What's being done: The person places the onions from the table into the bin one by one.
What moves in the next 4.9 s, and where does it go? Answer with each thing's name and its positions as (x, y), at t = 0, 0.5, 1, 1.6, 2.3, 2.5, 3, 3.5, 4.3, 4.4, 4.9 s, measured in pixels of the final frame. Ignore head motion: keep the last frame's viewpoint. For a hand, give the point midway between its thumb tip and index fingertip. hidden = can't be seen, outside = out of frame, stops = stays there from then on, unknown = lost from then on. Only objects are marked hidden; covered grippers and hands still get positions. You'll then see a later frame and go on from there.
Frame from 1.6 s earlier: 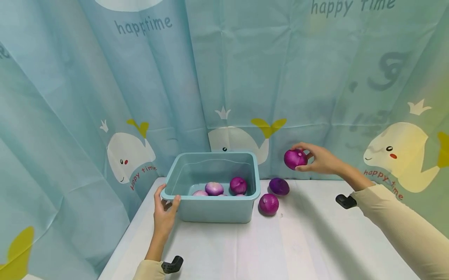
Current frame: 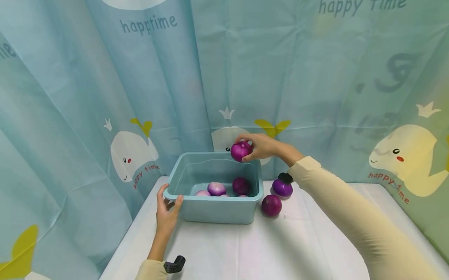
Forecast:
magenta red onion: (241, 151) (231, 155) (224, 166) (223, 167) (221, 186) stops
right hand: (239, 153) (229, 156) (222, 167) (221, 168) (217, 163) (221, 161) (241, 155) (260, 158) (274, 169) (276, 171) (281, 183)

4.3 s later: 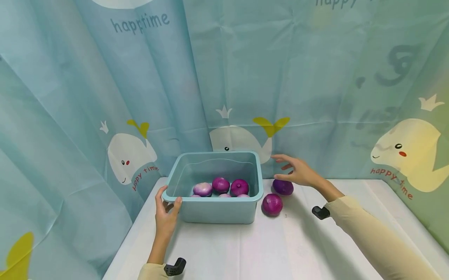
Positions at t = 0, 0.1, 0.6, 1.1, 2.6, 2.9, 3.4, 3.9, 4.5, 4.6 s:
dark violet onion: (283, 186) (283, 186) (283, 186) (281, 187) (291, 167) (295, 156) (293, 153) (271, 150) (235, 152) (232, 152)
right hand: (273, 168) (276, 170) (281, 182) (280, 187) (290, 168) (294, 156) (293, 153) (269, 149) (234, 150) (231, 151)

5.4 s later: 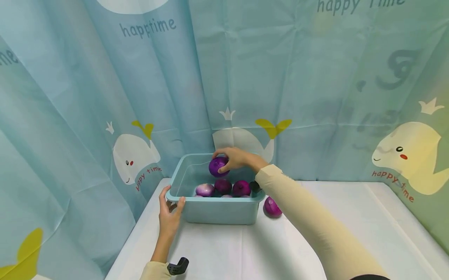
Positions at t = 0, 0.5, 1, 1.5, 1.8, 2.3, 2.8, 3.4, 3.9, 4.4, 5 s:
dark violet onion: (219, 167) (219, 169) (213, 193) stops
right hand: (215, 166) (216, 167) (212, 166) (221, 161) (238, 156) (268, 155) (274, 162) (273, 184) (270, 197) (272, 203) (275, 205)

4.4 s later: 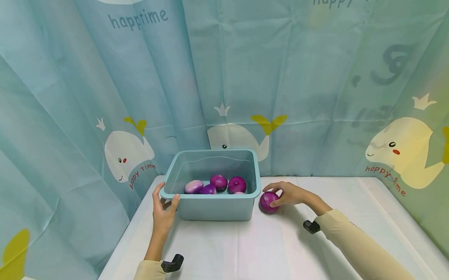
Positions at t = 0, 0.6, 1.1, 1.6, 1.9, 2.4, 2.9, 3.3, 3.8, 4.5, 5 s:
magenta red onion: (269, 202) (273, 203) (287, 186) (297, 155) (299, 145) (299, 146) (281, 146) (257, 149) (229, 156) (223, 159) (224, 188)
right hand: (268, 200) (271, 201) (285, 187) (296, 155) (299, 145) (299, 145) (280, 146) (256, 149) (228, 155) (222, 158) (223, 153)

